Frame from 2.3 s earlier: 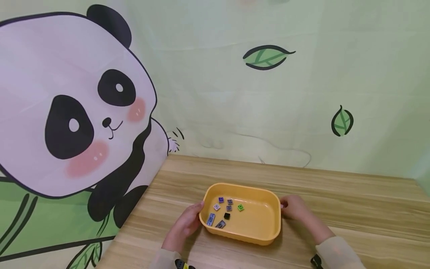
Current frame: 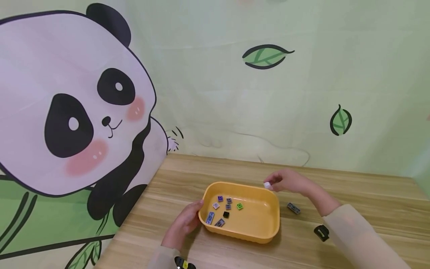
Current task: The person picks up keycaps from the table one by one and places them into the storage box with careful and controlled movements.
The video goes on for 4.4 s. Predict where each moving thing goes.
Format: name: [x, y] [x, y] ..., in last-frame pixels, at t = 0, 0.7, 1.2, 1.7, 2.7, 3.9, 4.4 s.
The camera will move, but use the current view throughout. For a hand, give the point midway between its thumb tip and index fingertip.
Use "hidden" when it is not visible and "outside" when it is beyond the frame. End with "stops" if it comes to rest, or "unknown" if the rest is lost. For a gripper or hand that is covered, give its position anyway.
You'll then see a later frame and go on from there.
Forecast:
small white keycap: [267, 185] [248, 183] [241, 185] [239, 192] [234, 207] [236, 216] [237, 220]
right hand: [260, 183] [244, 181] [237, 183] [235, 189] [230, 202] [232, 210] [232, 210]

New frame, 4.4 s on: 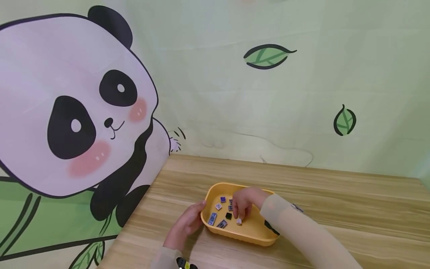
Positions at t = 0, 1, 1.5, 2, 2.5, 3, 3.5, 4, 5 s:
right hand: [234, 211] [236, 203] [240, 185] [265, 190] [290, 195] [292, 203] stops

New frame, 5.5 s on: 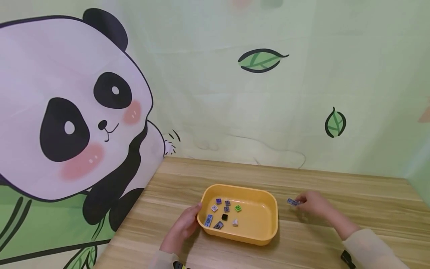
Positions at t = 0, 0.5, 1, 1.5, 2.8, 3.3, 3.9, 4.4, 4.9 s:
long blue-gray keycap: [293, 203] [294, 189] [283, 185] [269, 185] [243, 191] [236, 197] [235, 205] [238, 212] [243, 211]
right hand: [287, 199] [288, 187] [277, 184] [265, 182] [242, 188] [236, 193] [234, 199] [238, 204] [243, 205]

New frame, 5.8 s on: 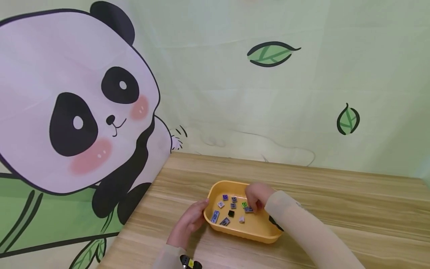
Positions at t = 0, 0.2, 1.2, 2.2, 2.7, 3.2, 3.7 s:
right hand: [249, 203] [250, 203] [248, 195] [253, 193] [261, 194] [281, 199] [301, 213]

